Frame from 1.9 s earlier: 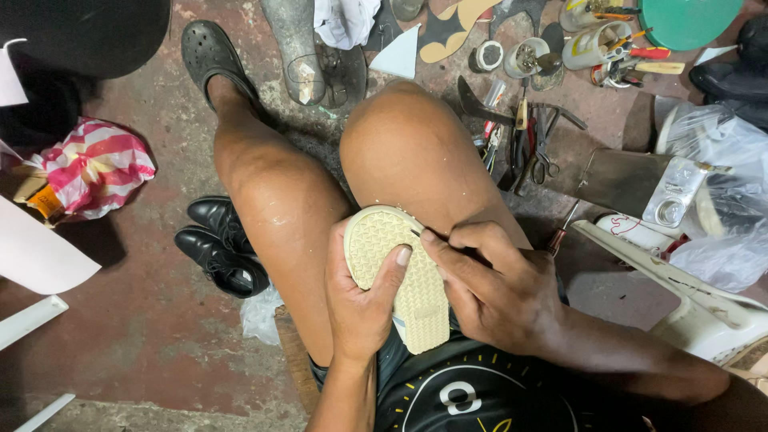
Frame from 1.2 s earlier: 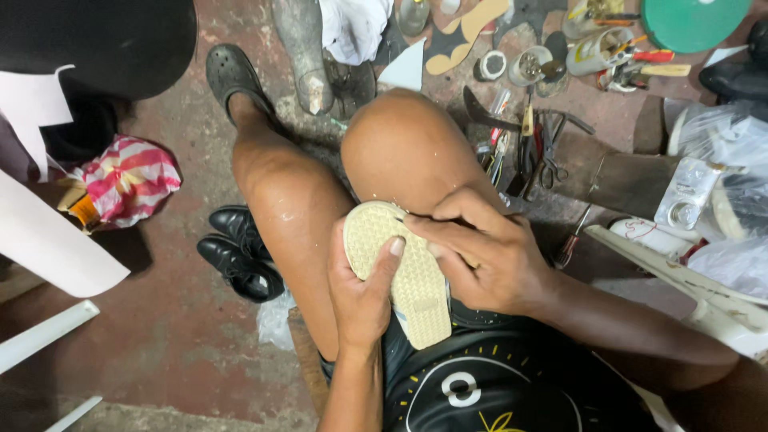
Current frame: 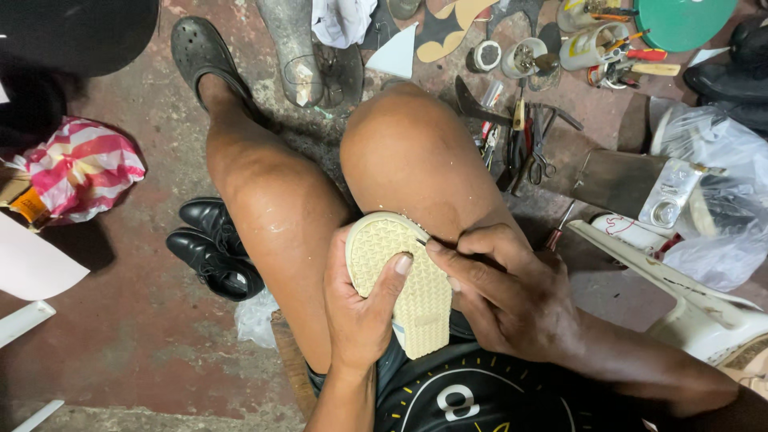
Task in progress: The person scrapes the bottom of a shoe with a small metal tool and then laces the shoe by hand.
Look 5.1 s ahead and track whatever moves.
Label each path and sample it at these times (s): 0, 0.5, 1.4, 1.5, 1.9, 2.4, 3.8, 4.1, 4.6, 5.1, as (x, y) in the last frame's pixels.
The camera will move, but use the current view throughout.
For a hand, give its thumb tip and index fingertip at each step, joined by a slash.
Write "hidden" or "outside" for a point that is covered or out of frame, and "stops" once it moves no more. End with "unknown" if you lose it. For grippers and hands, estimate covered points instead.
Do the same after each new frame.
small wooden-handled metal scraper: (460, 260) (447, 251) (456, 255) (455, 255) (441, 246) (438, 249) (452, 257) (445, 251) (474, 269) (458, 259)
right hand: (459, 279)/(439, 246) (444, 267)/(415, 238) (453, 274)/(431, 243) (453, 274)/(428, 245) (435, 263)/(410, 236) (426, 267)/(404, 239) (443, 269)/(422, 245) (434, 263)/(411, 240) (456, 267)/(441, 242) (449, 278)/(432, 250)

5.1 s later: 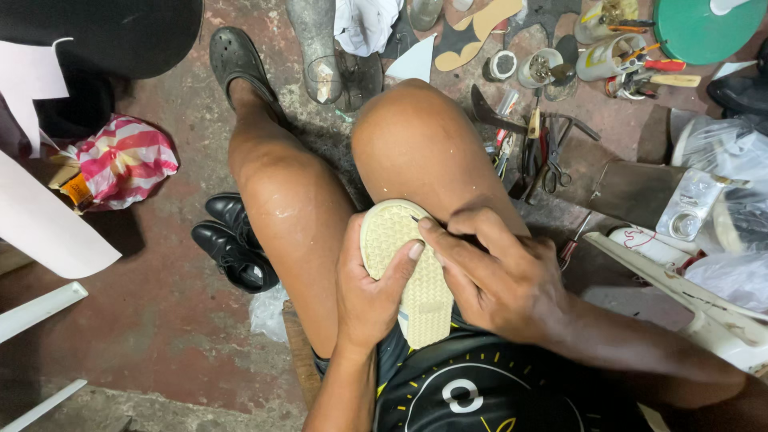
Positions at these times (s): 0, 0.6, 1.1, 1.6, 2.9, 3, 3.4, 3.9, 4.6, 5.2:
cream sneaker with blue stripes: (409, 271) (412, 273) (407, 273) (359, 272) (308, 207) (310, 207) (287, 196) (295, 166) (269, 213) (224, 256)
small wooden-handled metal scraper: (456, 238) (428, 221) (476, 226) (472, 257) (425, 283) (412, 260) (449, 299) (632, 127) (498, 129) (504, 109)
left hand: (418, 244)/(401, 220) (425, 246)/(407, 220) (407, 250)/(394, 226) (303, 224)/(308, 197) (317, 241)/(343, 200) (321, 239)/(351, 214) (302, 215)/(308, 197) (302, 197)/(327, 170) (293, 228)/(294, 210) (246, 315)/(232, 247)
right hand: (448, 257)/(431, 227) (435, 245)/(412, 220) (470, 234)/(455, 194) (476, 248)/(461, 231) (389, 255)/(394, 225) (385, 252)/(392, 228) (426, 244)/(409, 233) (626, 98)/(603, 85) (497, 119)/(488, 118) (517, 93)/(510, 73)

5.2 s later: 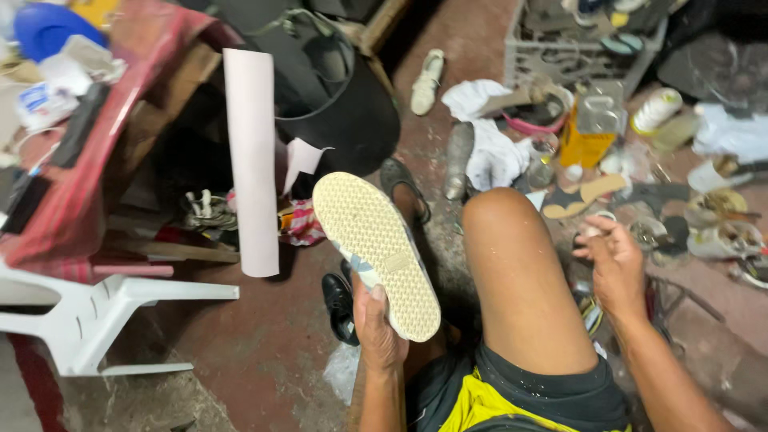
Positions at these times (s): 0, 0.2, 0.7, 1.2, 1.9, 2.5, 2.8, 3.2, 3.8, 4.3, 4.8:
cream sneaker with blue stripes: (376, 254) (347, 260) (305, 270) (333, 254) (370, 241) (370, 265) (389, 248) (389, 247) (398, 244) (384, 224) (422, 229)
small wooden-handled metal scraper: (583, 262) (587, 256) (596, 241) (596, 241) (596, 241) (596, 241) (596, 241) (596, 241) (596, 241) (596, 241) hidden
left hand: (375, 290)/(378, 255) (340, 294)/(358, 257) (328, 306)/(333, 272) (344, 288)/(350, 252) (374, 272)/(386, 241) (361, 281)/(371, 263) (373, 255)/(391, 244) (371, 259)/(389, 246) (393, 264)/(404, 252) (414, 250)/(397, 240) (463, 290)/(401, 256)
right hand: (591, 232)/(587, 219) (541, 229)/(530, 210) (439, 314)/(425, 289) (480, 228)/(477, 181) (598, 193)/(576, 196) (599, 331)/(587, 329) (551, 342)/(541, 339) (607, 302)/(599, 303) (566, 301)/(570, 302) (592, 300)/(587, 295) (484, 262)/(485, 249)

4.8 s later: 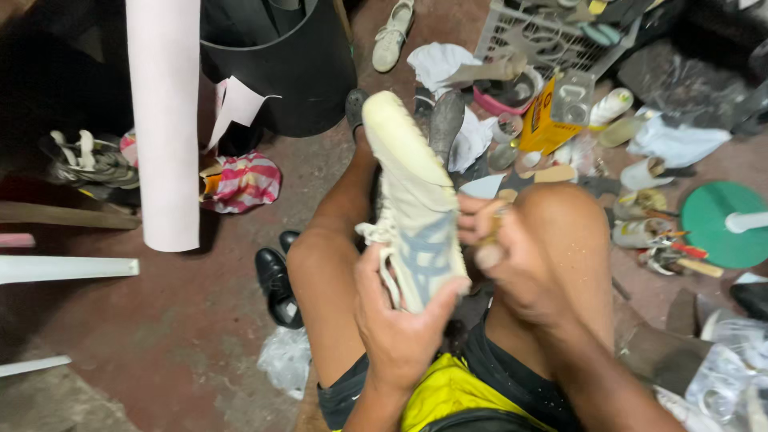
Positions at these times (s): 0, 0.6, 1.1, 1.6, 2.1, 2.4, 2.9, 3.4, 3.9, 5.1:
cream sneaker with blue stripes: (414, 204) (414, 200) (397, 217) (387, 231) (392, 244) (393, 238) (408, 258) (409, 248) (413, 241) (393, 224)
long-needled stitching awl: (492, 228) (458, 214) (437, 205) (448, 220) (456, 236) (460, 242) (458, 236) (456, 237) (471, 227) (445, 242)
left hand: (460, 281)/(385, 237) (369, 241)/(343, 200) (374, 235)/(362, 212) (387, 252)/(376, 237) (390, 283)/(383, 274) (350, 254)/(357, 249) (335, 206)/(330, 204) (414, 259)/(408, 250) (398, 337)/(395, 330) (362, 243)/(366, 240)
right hand: (489, 250)/(477, 229) (448, 216)/(408, 218) (436, 222)/(409, 222) (428, 239)/(439, 230) (440, 247)/(452, 245) (441, 248)/(456, 248) (441, 252)/(466, 250) (439, 249)/(435, 235) (457, 234)/(452, 228) (447, 244)/(449, 239)

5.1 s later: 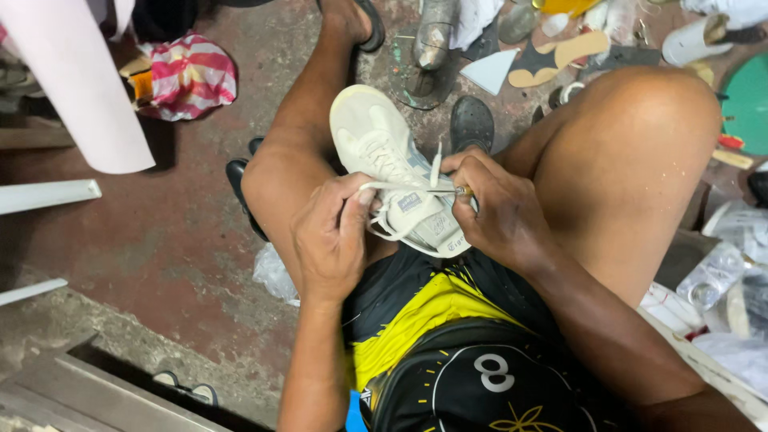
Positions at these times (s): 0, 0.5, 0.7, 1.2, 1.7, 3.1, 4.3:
cream sneaker with blue stripes: (398, 172) (395, 182) (394, 191) (394, 179) (389, 187) (431, 175) (442, 165)
long-needled stitching awl: (460, 191) (461, 197) (459, 203) (483, 186) (479, 197) (479, 146) (485, 151)
left hand: (362, 197)/(367, 192) (346, 224)/(343, 204) (353, 227)/(333, 203) (383, 221)/(368, 188) (382, 212)/(367, 199) (408, 228)/(395, 214) (422, 215)/(414, 194)
right hand: (462, 193)/(464, 188) (460, 194)/(470, 193) (458, 195)/(463, 193) (455, 184)/(469, 189) (435, 214)/(469, 204) (465, 151)/(436, 145) (465, 162)/(444, 145)

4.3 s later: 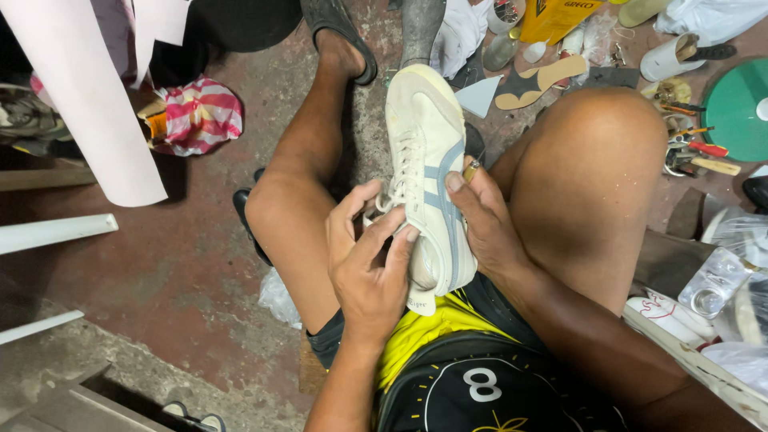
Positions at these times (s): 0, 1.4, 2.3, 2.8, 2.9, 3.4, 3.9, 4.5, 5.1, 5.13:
cream sneaker with blue stripes: (430, 182) (435, 205) (423, 222) (425, 214) (423, 210) (421, 211) (420, 226) (412, 212) (387, 192) (385, 191)
long-needled stitching awl: (472, 168) (473, 165) (449, 180) (453, 177) (453, 177) (454, 176) (446, 182) (448, 175) (441, 207) (442, 204)
left hand: (411, 230)/(401, 211) (240, 246)/(233, 236) (360, 231)/(356, 222) (340, 238)/(333, 231) (382, 251)/(368, 235) (393, 242)/(385, 238) (397, 265)/(401, 244) (390, 253)/(362, 197) (375, 218)/(322, 169) (374, 221)/(319, 171)
right hand: (452, 178)/(433, 163) (465, 171)/(429, 174) (431, 192)/(408, 197) (442, 183)/(416, 190) (441, 183)/(416, 188) (442, 179)/(414, 186) (434, 188)/(408, 197) (438, 189)/(411, 180) (407, 236)/(446, 210) (409, 234)/(446, 213)

